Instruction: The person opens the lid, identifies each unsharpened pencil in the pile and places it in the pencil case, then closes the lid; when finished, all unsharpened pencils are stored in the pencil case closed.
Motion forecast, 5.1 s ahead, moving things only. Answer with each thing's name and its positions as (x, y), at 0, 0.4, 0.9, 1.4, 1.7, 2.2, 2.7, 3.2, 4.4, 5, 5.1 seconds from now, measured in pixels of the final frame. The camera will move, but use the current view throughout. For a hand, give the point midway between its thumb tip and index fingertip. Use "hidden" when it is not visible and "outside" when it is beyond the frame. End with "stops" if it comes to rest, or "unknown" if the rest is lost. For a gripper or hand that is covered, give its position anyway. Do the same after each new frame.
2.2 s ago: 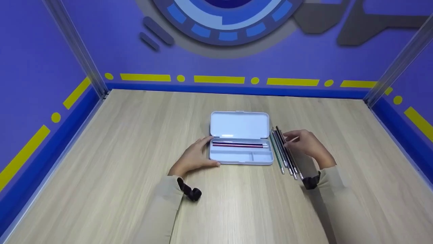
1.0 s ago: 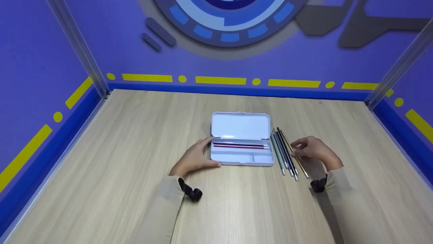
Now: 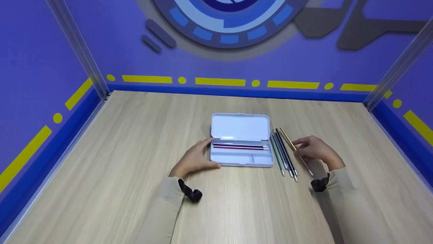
yellow pencil: (296, 151) (295, 147) (288, 139) (275, 134) (266, 134) (251, 134) (245, 138) (241, 143) (241, 150) stops
right hand: (295, 151) (295, 147) (289, 141) (277, 136) (268, 136) (255, 136) (248, 141) (245, 145) (258, 143) (273, 143) (276, 142)

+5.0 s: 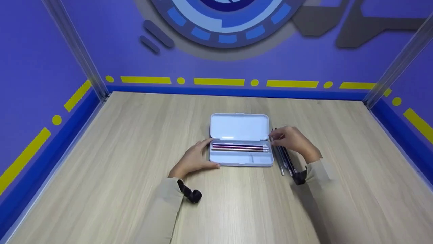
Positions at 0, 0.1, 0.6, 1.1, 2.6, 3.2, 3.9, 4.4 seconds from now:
black pencil: (287, 155) (287, 155) (287, 155) (287, 155) (288, 144) (287, 138) (275, 128) (265, 128)
right hand: (273, 142) (275, 142) (287, 146) (288, 150) (288, 147) (289, 141) (280, 133) (269, 133)

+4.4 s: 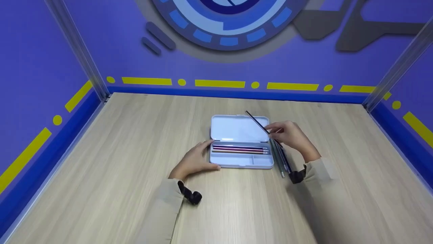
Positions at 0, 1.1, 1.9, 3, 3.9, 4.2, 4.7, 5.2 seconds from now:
black pencil: (265, 130) (244, 140) (240, 153) stops
right hand: (269, 135) (249, 144) (247, 148) (271, 145) (285, 151) (285, 154) stops

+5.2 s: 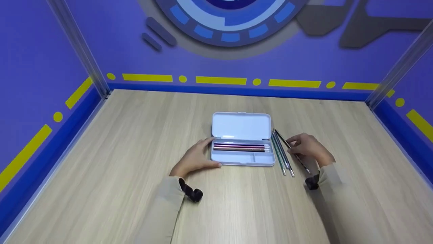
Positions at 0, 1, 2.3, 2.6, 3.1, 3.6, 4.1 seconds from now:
black pencil: (292, 151) (288, 137) (260, 129) (255, 131) (248, 135) (246, 139) (244, 141)
right hand: (289, 149) (287, 136) (260, 131) (254, 134) (247, 137) (245, 141) (244, 144)

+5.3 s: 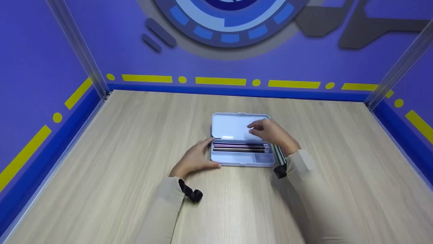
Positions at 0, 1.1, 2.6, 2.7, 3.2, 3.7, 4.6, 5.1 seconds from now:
pale blue hinged pencil case: (242, 140) (242, 139) (242, 140) (242, 140) (243, 142) (243, 147) (242, 151) (241, 152)
right hand: (251, 133) (251, 118) (253, 124) (254, 125) (256, 128) (256, 135) (250, 156) (249, 160)

